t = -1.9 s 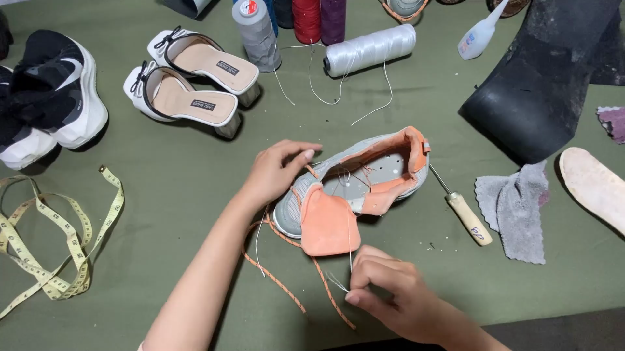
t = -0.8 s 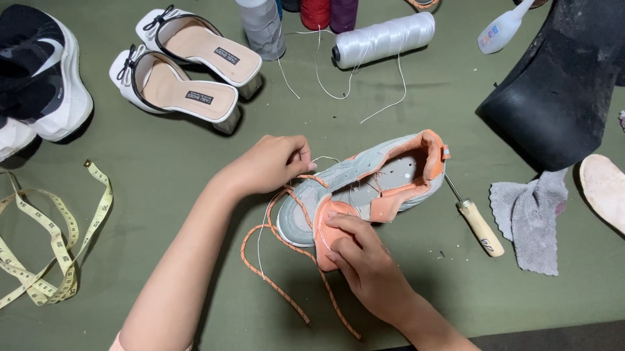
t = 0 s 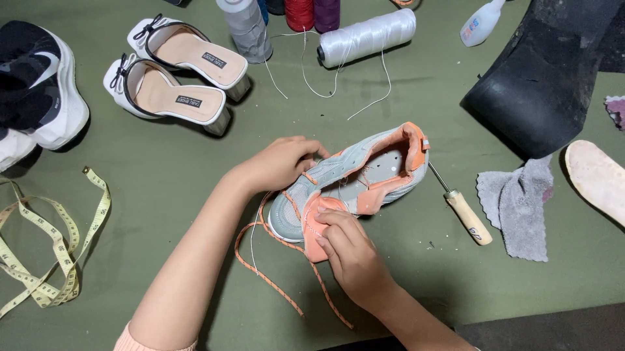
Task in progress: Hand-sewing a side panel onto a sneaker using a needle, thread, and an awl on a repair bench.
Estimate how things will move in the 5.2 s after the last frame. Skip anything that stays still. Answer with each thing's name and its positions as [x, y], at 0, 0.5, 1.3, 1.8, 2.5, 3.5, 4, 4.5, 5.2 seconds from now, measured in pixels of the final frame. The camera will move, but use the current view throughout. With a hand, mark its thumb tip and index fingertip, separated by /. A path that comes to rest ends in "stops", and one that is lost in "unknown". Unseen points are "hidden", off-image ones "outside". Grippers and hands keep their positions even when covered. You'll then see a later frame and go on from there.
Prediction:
grey and orange sneaker: [348, 182] [350, 183] [371, 193] [347, 192] [331, 207] [349, 203] [384, 201] [396, 208] [401, 208]
white sewing thread: [320, 159] [319, 158] [294, 157] [295, 147] [236, 225] [218, 256] stops
left hand: [310, 162]/[327, 160] [308, 155]/[303, 164] [262, 155]/[262, 164] [266, 131]/[267, 136] [175, 266]/[184, 270] [332, 242]/[338, 233] [361, 254]/[335, 234] [368, 261]/[354, 250] [386, 247]/[373, 230]
right hand: [325, 236]/[325, 244] [325, 234]/[323, 239] [364, 265]/[355, 272] [374, 265]/[373, 280] [386, 310]/[387, 319] [326, 211]/[324, 183] [391, 233]/[393, 195] [412, 232]/[395, 201] [401, 234]/[394, 202]

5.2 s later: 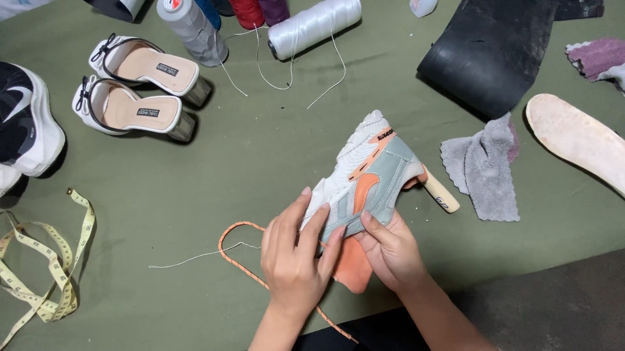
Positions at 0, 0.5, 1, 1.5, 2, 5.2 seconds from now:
grey and orange sneaker: [361, 187] [365, 195] [367, 197] [369, 200] [344, 170] [318, 168]
left hand: [338, 225]/[324, 210] [322, 236]/[315, 231] [322, 233]/[315, 222] [308, 232]/[304, 236] [294, 202]/[285, 182] unknown
right hand: [365, 212]/[358, 182] [364, 225]/[359, 188] [364, 232]/[359, 192] [365, 233]/[360, 194] [344, 185]/[346, 156] unknown

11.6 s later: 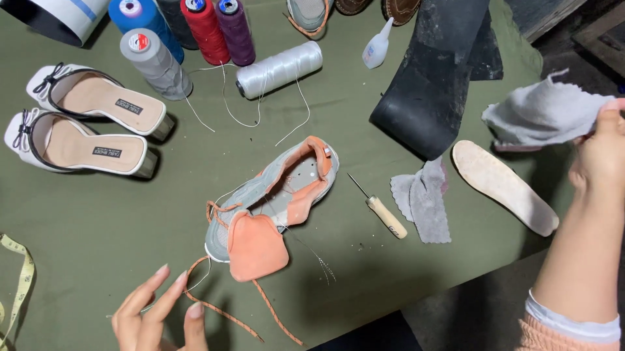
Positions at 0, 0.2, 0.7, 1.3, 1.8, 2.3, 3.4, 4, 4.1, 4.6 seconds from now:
purple and grey cloth: [542, 115] [523, 129] [473, 166] [483, 181] stops
black rubber sheet with white backing: [57, 18] [57, 18] [57, 18] [57, 18] [64, 0] outside [233, 198] [245, 205] [243, 206] [252, 207]
left hand: [191, 299]/[182, 279] [227, 288]/[221, 268] [223, 290]/[232, 284] [219, 278]/[196, 259] [80, 33]/[49, 34] [61, 55]/[68, 72] [154, 226]/[147, 220] [143, 226]/[143, 228] [120, 235]/[121, 228] [140, 236]/[154, 236]

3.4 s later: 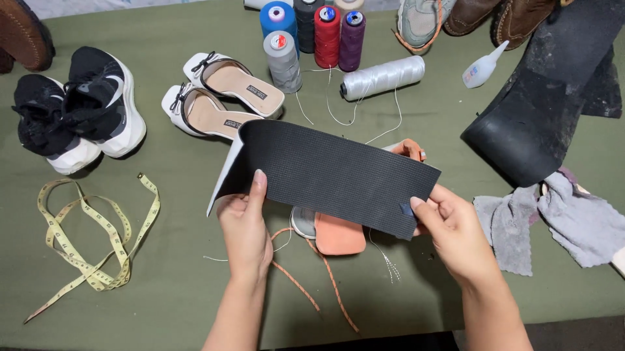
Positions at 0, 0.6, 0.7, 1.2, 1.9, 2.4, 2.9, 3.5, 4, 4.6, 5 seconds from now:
white sewing thread: [278, 248] [278, 248] [278, 248] [278, 248] [278, 248] [278, 248] [278, 248] [379, 230] [372, 247] [369, 241] [374, 239]
black rubber sheet with white backing: [327, 177] [341, 183] [340, 184] [348, 186] [165, 55] [232, 21] [235, 33] stops
left hand: [259, 187]/[254, 181] [259, 182]/[259, 184] [244, 184]/[243, 180] [254, 190]/[262, 194] [140, 89]/[145, 85] [194, 26]/[183, 29] [239, 123]/[244, 147] [330, 252]/[302, 223] [336, 206]/[334, 200] [323, 170]/[328, 176] [329, 172]/[324, 179]
right hand: [418, 201]/[406, 196] [425, 203]/[410, 197] [428, 205]/[424, 217] [438, 192]/[470, 222] [431, 213]/[420, 194] [456, 225]/[443, 204] [439, 229]/[431, 247] [385, 250]/[369, 248] [375, 265]/[359, 272] [384, 269]/[366, 274] [390, 267]/[372, 273]

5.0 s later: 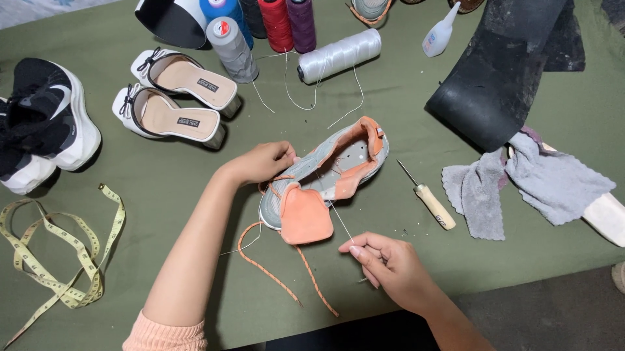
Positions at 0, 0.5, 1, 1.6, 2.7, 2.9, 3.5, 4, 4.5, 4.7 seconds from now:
grey and orange sneaker: [324, 177] [324, 177] [324, 177] [324, 177] [327, 172] [327, 169] [324, 162] stops
white sewing thread: [342, 222] [350, 215] [356, 213] [232, 182] [202, 189] stops
wooden-handled awl: [430, 201] [430, 201] [430, 201] [430, 201] [339, 194] [326, 184] stops
left hand: [293, 160]/[289, 168] [299, 158]/[285, 168] [296, 144]/[293, 154] [166, 207]/[167, 203] [298, 167]/[300, 163] [297, 167]/[299, 163] [291, 160]/[296, 160] stops
right hand: [357, 248]/[342, 256] [366, 241]/[350, 249] [374, 239]/[361, 249] [404, 277]/[393, 273] [349, 207]/[338, 194] [333, 191]/[323, 179] [327, 188]/[327, 173] stops

